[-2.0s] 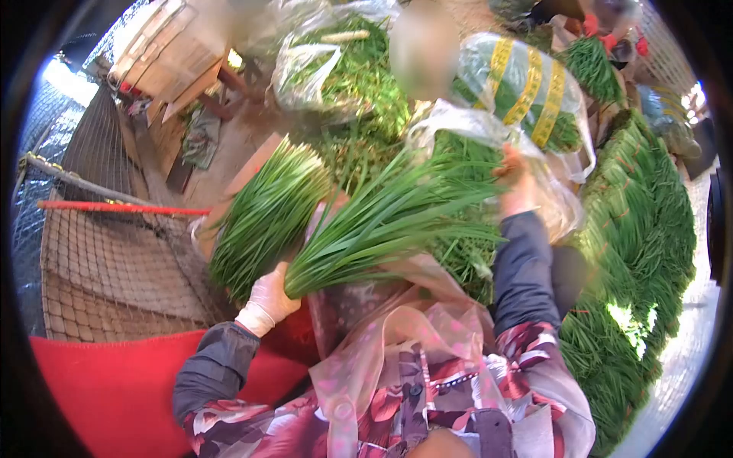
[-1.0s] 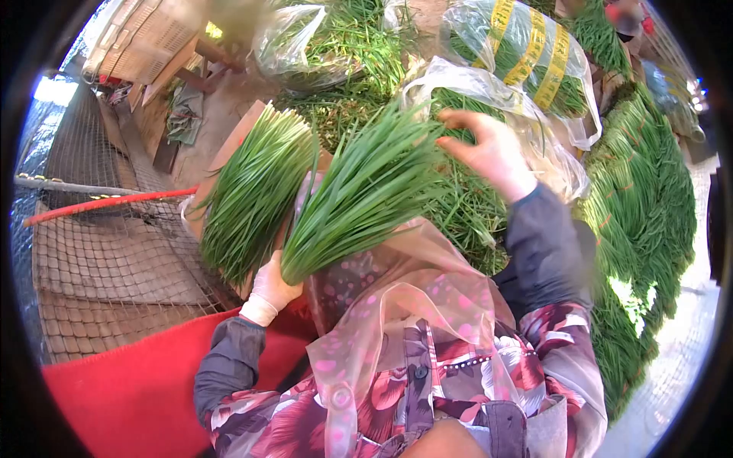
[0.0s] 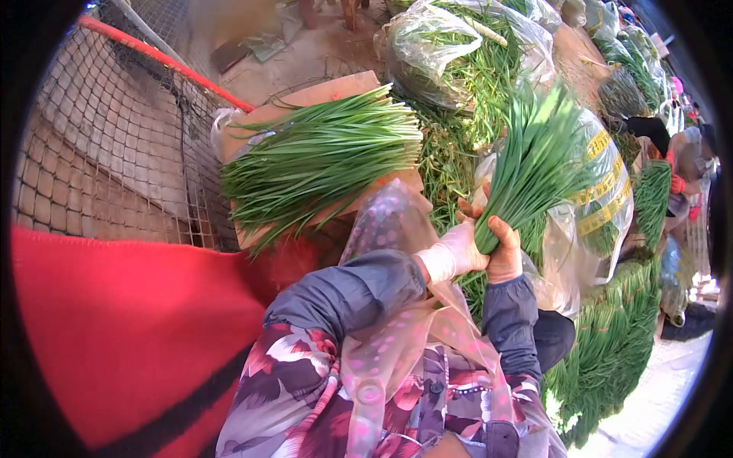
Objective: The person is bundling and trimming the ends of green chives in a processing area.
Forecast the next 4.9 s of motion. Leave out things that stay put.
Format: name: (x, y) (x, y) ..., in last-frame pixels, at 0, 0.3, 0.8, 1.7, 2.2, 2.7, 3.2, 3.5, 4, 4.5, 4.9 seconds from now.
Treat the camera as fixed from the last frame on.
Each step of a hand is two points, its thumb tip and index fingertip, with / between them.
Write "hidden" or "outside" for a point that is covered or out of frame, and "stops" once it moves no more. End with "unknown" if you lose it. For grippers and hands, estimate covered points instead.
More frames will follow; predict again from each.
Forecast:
bunch of green chives: (527, 172) (502, 74) (319, 138) hidden hidden hidden hidden hidden hidden hidden hidden
large bundle of green chives: (323, 155) (323, 155) (319, 146) (332, 153) (334, 146) (324, 141) (324, 140) (324, 140) (323, 139) (319, 136) (319, 142)
red plastic tie string: hidden (336, 90) (336, 90) (336, 90) (359, 121) (384, 155) (381, 158) (383, 157) (376, 162) (354, 140) (361, 143)
left hand: (487, 258)/(485, 229) (430, 193)/(428, 160) (347, 110)/(338, 103) (342, 112)/(336, 113) (370, 136)/(357, 80) (360, 174)/(342, 110) (352, 161)/(343, 109) unknown
right hand: (494, 220)/(486, 187) (463, 105)/(450, 74) (364, 92)/(357, 76) (455, 91)/(453, 99) (394, 170)/(395, 171) (389, 154)/(386, 155) (376, 164)/(385, 166) (379, 154)/(379, 163) (383, 153)/(376, 157) (353, 131)/(354, 127) (352, 131)/(355, 127)

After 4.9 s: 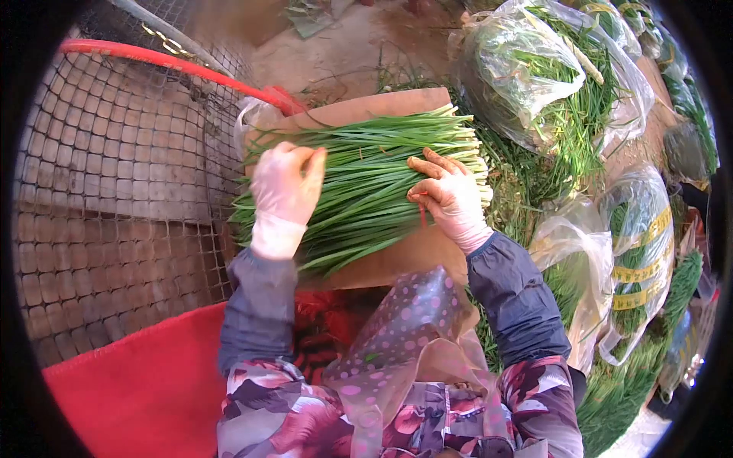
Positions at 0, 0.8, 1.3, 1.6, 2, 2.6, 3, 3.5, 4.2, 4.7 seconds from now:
large bundle of green chives: (366, 185) (382, 182) (390, 190) (373, 229) (390, 230) (374, 233) (369, 228) (382, 224) (388, 229) (383, 234)
small handful of green chives: hidden hidden hidden (412, 169) (400, 171) (317, 114) (167, 162) (297, 154) (291, 169) (291, 169)
red plastic tie string: (421, 213) (425, 214) (426, 239) (427, 255) (431, 257) (428, 255) (432, 257) (436, 258) (434, 263) (421, 250)
left hand: (333, 153)/(319, 159) (568, 99)/(580, 76) (429, 179)/(425, 165) (422, 205)/(420, 193) (442, 187)/(431, 150) (328, 87)/(324, 50) (258, 98)/(248, 91) (352, 127)/(333, 112) (426, 198)/(417, 196) (400, 184)/(386, 176)
right hand: (412, 199)/(417, 194) (415, 203)/(419, 197) (437, 245)/(439, 241) (428, 254)/(431, 248) (427, 249)/(428, 243) (429, 248)/(431, 241) (428, 249)/(430, 242) (429, 250)/(432, 242) (431, 258)/(434, 251) (427, 249)/(431, 240)

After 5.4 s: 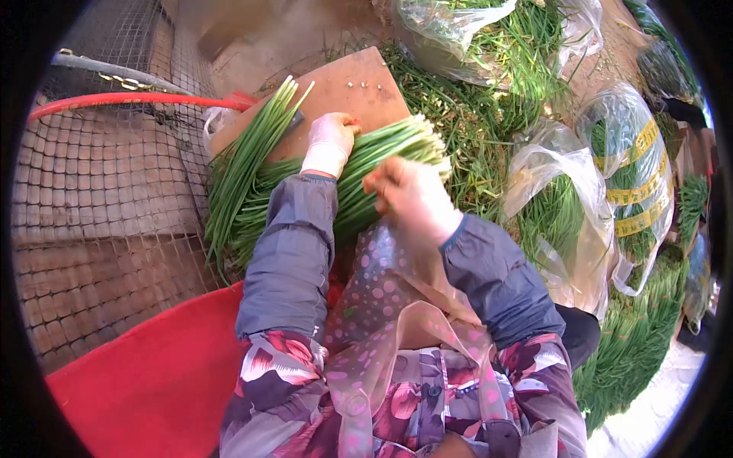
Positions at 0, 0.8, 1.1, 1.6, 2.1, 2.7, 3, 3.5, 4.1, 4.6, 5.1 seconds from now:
large bundle of green chives: (349, 177) (356, 175) (361, 175) (356, 174) (337, 191) (345, 190) (347, 187) (350, 186) (347, 194) stops
red plastic tie string: (369, 183) (398, 195) (387, 210) (350, 140) (372, 183) (381, 186) (379, 187) (392, 190) (376, 170) (382, 171) (383, 169)
left hand: (359, 125)/(352, 120) (356, 126)/(355, 121) (356, 123)/(356, 119) (358, 127)/(355, 126) (355, 147)/(360, 140) (357, 145)/(358, 140) (356, 144)/(357, 137) (356, 139)/(356, 136) (361, 137)/(360, 132) stops
right hand: (374, 171)/(376, 175) (404, 214)/(404, 198) (392, 217)/(392, 211) (350, 164)/(352, 162) (351, 155)/(358, 163) (394, 173)/(396, 141) (391, 213)/(390, 191) (373, 201)/(377, 205) (352, 158)/(361, 165) (355, 156)/(363, 164) (359, 153)/(368, 156)

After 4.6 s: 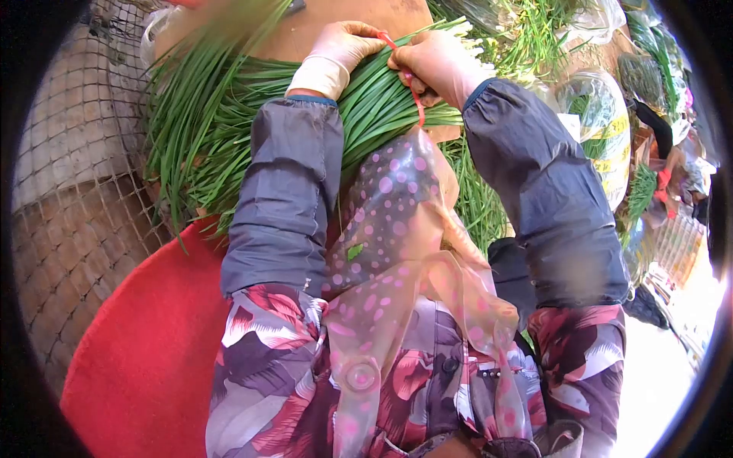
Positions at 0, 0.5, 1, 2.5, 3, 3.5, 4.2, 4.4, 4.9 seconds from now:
large bundle of green chives: (355, 105) (359, 107) (360, 110) (357, 109) (356, 104) (339, 92) (378, 154) (424, 191) outside
red plastic tie string: (410, 86) (409, 85) (410, 86) (413, 91) (400, 89) (392, 75) (390, 123) (501, 197) (402, 97)
left hand: (388, 44)/(384, 39) (388, 43)/(382, 40) (381, 47)/(377, 41) (389, 45)/(386, 46) (397, 52)/(394, 46) (445, 119)/(436, 124) (465, 218)/(477, 156) (490, 250)/(487, 161) (399, 91)/(394, 53)
right hand: (387, 61)/(396, 73) (389, 59)/(395, 65) (388, 61)/(394, 63) (385, 55)/(395, 60) (428, 119)/(396, 36) (416, 97)/(411, 31) (468, 216)/(465, 144) (551, 290)/(616, 233) (416, 123)/(457, 16)

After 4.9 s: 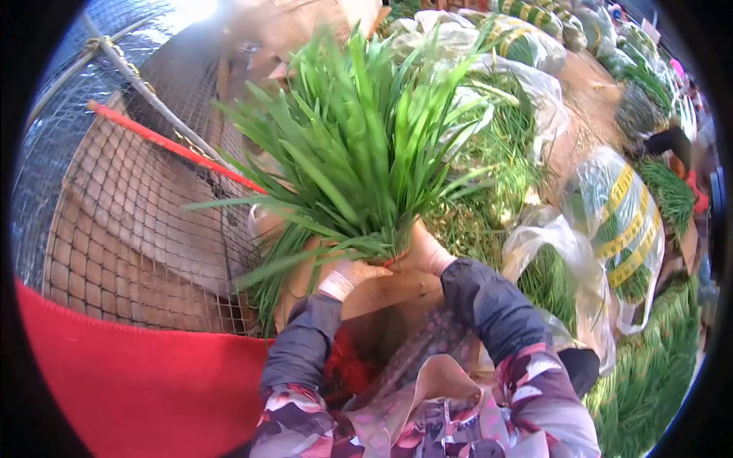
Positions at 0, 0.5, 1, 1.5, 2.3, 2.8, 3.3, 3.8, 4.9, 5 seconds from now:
large bundle of green chives: (366, 172) (330, 188) (387, 219) (393, 227) (393, 232) (381, 226) (393, 239) (389, 253) (390, 255) (381, 240)
small handful of green chives: (281, 261) (281, 261) (281, 261) (281, 261) (281, 261) (281, 261) (281, 261) (296, 225) (289, 243) (289, 243)
cleaver with black handle: (320, 218) (320, 218) (320, 218) (320, 218) (320, 218) (320, 218) (320, 218) (308, 225) (375, 204) (399, 171)
red plastic tie string: (392, 261) (397, 245) (349, 255) (364, 244) (376, 270) (358, 247) (374, 262) (383, 280) (393, 254) (403, 252)
left hand: (376, 257)/(377, 236) (363, 242)/(353, 230) (342, 234)/(335, 226) (343, 252)/(326, 218) (361, 260)/(349, 223) (360, 253)/(352, 231) (332, 233)/(302, 193) (303, 237)/(289, 212) (391, 270)/(378, 254) (384, 257)/(365, 233)
right hand: (383, 271)/(390, 207) (378, 258)/(386, 212) (350, 287)/(355, 295) (366, 267)/(368, 284) (376, 281)/(376, 288) (354, 250)/(349, 257) (376, 259)/(360, 225) (331, 227)/(326, 220) (404, 238)/(406, 233) (415, 233)/(416, 229)

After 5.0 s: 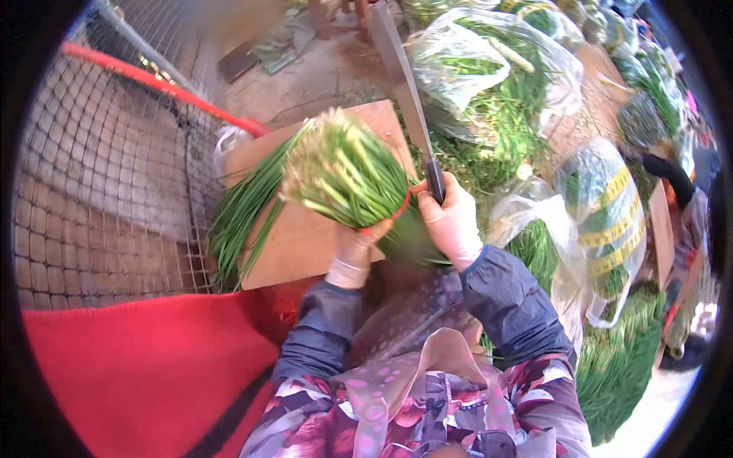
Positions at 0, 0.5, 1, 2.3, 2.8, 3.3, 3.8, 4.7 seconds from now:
large bundle of green chives: (372, 195) (320, 197) (355, 199) (361, 199) (347, 201) (347, 201) (347, 201) (452, 365)
small handful of green chives: (252, 195) (252, 195) (252, 195) (252, 195) (276, 171) (289, 201) (271, 212) (313, 264)
cleaver with black handle: (415, 114) (490, 159) (450, 193) (402, 173) (462, 159) (309, 140) (285, 183) (285, 183)
red plastic tie string: (397, 212) (311, 228) (374, 232) (379, 231) (345, 212) (345, 212) (345, 212) (437, 366)
left hand: (375, 216)/(353, 184) (335, 230)/(322, 169) (393, 219)/(373, 162) (389, 213)/(375, 177) (300, 185)/(268, 142) (319, 201)/(319, 190) (311, 190)/(304, 155) (442, 362)/(435, 301)
right hand: (417, 192)/(417, 187) (461, 205)/(466, 182) (442, 228)/(442, 209) (416, 208)/(413, 211) (465, 196)/(469, 175) (313, 156)/(309, 153) (432, 175)/(428, 160) (479, 329)/(509, 306)

